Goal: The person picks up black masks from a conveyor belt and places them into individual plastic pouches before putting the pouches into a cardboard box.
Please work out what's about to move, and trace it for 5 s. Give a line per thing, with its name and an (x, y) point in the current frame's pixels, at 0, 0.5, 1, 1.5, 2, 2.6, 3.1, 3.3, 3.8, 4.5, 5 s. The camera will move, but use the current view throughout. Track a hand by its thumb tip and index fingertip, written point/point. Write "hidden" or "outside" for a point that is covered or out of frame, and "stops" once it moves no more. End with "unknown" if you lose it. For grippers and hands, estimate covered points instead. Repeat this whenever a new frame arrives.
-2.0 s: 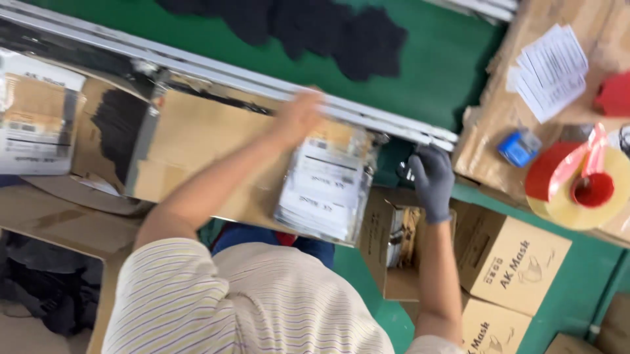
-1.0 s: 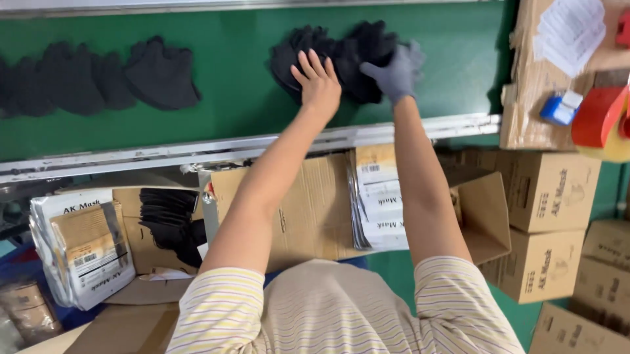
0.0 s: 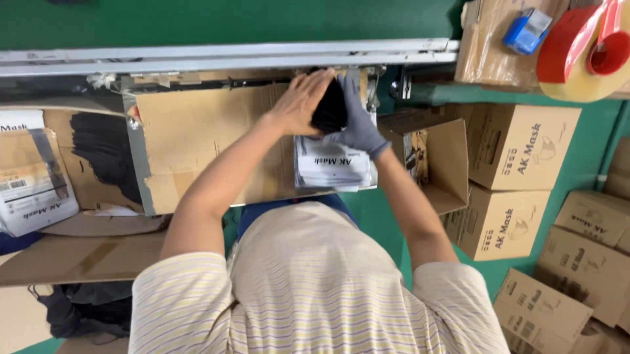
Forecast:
stack of black masks: (330, 103) (330, 113) (340, 114) (356, 151) (325, 188) (337, 155) (329, 149) hidden hidden hidden hidden
AK Mask plastic pouch: (333, 146) (333, 146) (333, 146) (333, 146) (324, 118) (304, 115) (282, 130) (258, 166) (273, 179) (232, 128) (232, 128)
left hand: (323, 139)/(327, 68) (314, 135)/(327, 77) (323, 143)/(322, 140) (309, 142)/(311, 141) (313, 130)/(312, 129) (328, 122)/(327, 122) (326, 137)/(330, 131) (324, 155)/(319, 125) (281, 150)/(279, 146) (133, 151)/(121, 150) (124, 164)/(112, 174)
right hand: (320, 140)/(347, 73) (320, 132)/(333, 85) (333, 128)/(335, 103) (351, 156)/(345, 128) (325, 189)/(312, 171) (341, 147)/(337, 137) (340, 137)/(332, 132) (331, 148)/(320, 144) (285, 160)/(285, 146) (326, 67)/(338, 60) (324, 46)/(350, 39)

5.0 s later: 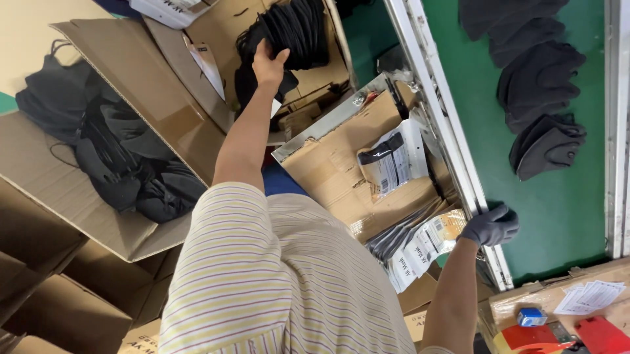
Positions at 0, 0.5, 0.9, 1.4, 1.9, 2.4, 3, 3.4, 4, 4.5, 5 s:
stack of black masks: (547, 146) (547, 146) (547, 146) (547, 146) (547, 146) outside (613, 187) (580, 273) (491, 265) (480, 271) (481, 260)
small bunch of black masks: (258, 41) (256, 42) (256, 38) (247, 37) outside (488, 39) hidden hidden hidden hidden hidden
left hand: (288, 51)/(263, 38) (285, 49)/(260, 33) (274, 43)/(263, 22) (268, 32)/(258, 33) outside (506, 99)/(533, 73) (518, 114)/(546, 103) (530, 249)/(536, 219) (440, 246)/(497, 235) (441, 246)/(497, 228) (416, 239)/(413, 237)
right hand: (508, 205)/(516, 215) (512, 201)/(520, 214) (512, 200)/(518, 212) (505, 193)/(510, 204) (556, 223)/(554, 232) (579, 174)/(592, 180) (546, 161)/(573, 160) (537, 268)/(575, 261) (450, 262)/(508, 254) (449, 254)/(483, 244) (444, 248)/(460, 238)

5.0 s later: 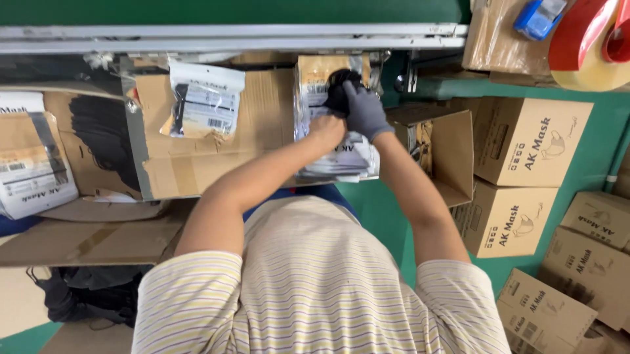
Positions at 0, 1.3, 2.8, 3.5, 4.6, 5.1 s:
stack of black masks: (343, 90) (331, 157) hidden hidden hidden hidden
AK Mask plastic pouch: (325, 100) (291, 162) (215, 91) stops
stack of black masks: hidden hidden outside outside (259, 33) (317, 94)
left hand: (337, 133)/(337, 133) (333, 133)/(333, 116) (98, 72)/(47, 63) outside (259, 67)/(247, 27) (310, 116)/(293, 41)
right hand: (350, 113)/(349, 89) (322, 171)/(315, 154) (239, 79)/(230, 50) outside (267, 74)/(295, 32) (329, 117)/(341, 71)

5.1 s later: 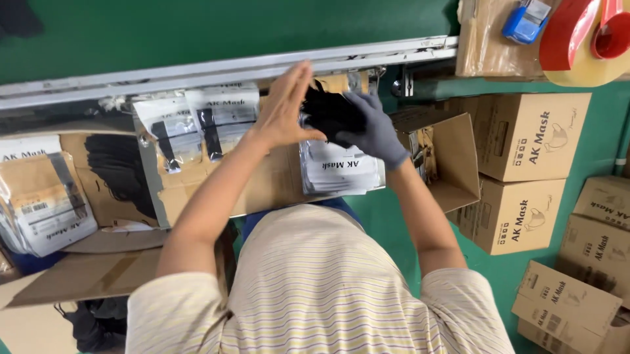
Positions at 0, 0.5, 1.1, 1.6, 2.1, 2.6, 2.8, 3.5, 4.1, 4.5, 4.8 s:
stack of black masks: (331, 114) (331, 112) (433, 66) (348, 94) (359, 99) (356, 155) (357, 156) (346, 176) hidden hidden hidden
AK Mask plastic pouch: (340, 148) (340, 148) (340, 148) (340, 148) (340, 148) (313, 111) (321, 116) (304, 190) (258, 178) (205, 120) (187, 118)
left hand: (325, 134)/(306, 67) (317, 137)/(325, 79) (339, 128)/(337, 103) (335, 152)/(338, 148) (337, 145)/(338, 140) (338, 121)/(340, 117) (347, 139)/(348, 134) (340, 163)/(338, 153) (258, 131)/(254, 132) (186, 122)/(163, 117) (131, 170)/(122, 173)
right hand: (341, 133)/(351, 90) (320, 131)/(335, 89) (382, 91)/(391, 90) (358, 109)/(367, 99) (366, 118)/(371, 85) (359, 157)/(352, 145) (361, 149)/(357, 141) (336, 186)/(331, 171) (284, 150)/(281, 145) (263, 148)/(253, 130) (315, 42)/(324, 30)

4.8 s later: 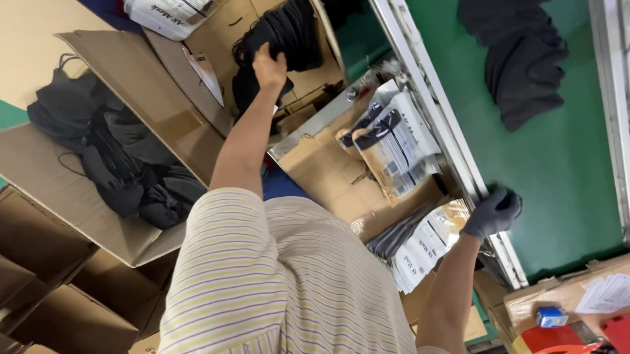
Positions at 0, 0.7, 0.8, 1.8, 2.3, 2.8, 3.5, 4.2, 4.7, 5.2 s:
small bunch of black masks: (256, 44) (261, 38) (261, 38) (238, 19) outside hidden hidden hidden hidden hidden
stack of black masks: (527, 87) (527, 87) (527, 87) (527, 87) (587, 91) (574, 37) (628, 273) (509, 286) (502, 280) (500, 278)
left hand: (279, 51)/(269, 41) (287, 37)/(277, 32) (295, 34)/(277, 33) (242, 18)/outside outside (460, 8)/outside (505, 211)/(521, 180) (429, 227)/(490, 218) (435, 228)/(489, 221) (415, 227)/(415, 226)
right hand: (504, 187)/(516, 189) (524, 184)/(533, 195) (524, 183)/(532, 194) (546, 196)/(554, 202) (526, 100)/(550, 106) (524, 46)/(555, 55) (500, 220)/(550, 220) (444, 245)/(497, 234) (440, 237)/(470, 222) (442, 243)/(469, 229)

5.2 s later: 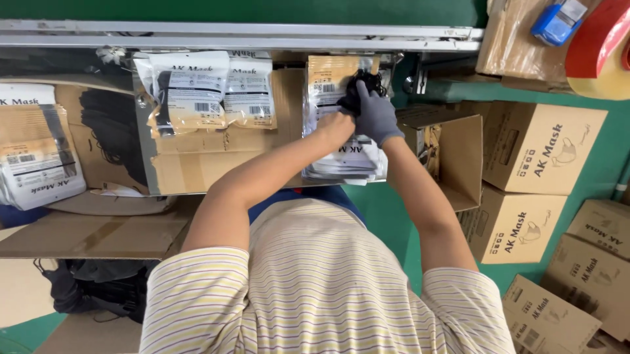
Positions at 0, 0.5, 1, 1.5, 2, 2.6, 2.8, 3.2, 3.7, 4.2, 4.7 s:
stack of black masks: (360, 92) (359, 130) (365, 131) (339, 168) hidden hidden hidden hidden hidden hidden hidden
AK Mask plastic pouch: (333, 98) (317, 86) (318, 107) (284, 172) (291, 186) (252, 87) (222, 79) (213, 83) stops
left hand: (340, 132)/(341, 131) (339, 105)/(338, 106) (354, 132)/(358, 109) (336, 159)/(332, 155) (327, 165)/(323, 162) (225, 56)/(222, 61) (183, 71)/(156, 58) (99, 109)/(84, 105) (98, 122)/(82, 130) (89, 127)/(69, 131) (86, 116)/(84, 127)
right hand: (360, 118)/(363, 83) (368, 132)/(365, 119) (360, 131)/(357, 120) (327, 181)/(319, 171) (315, 176)/(308, 163) (303, 110)/(311, 104) (239, 121)/(223, 79) (285, 62)/(272, 45) (326, 7)/(353, 4) (326, 7)/(352, 4) (321, 8)/(348, 4)

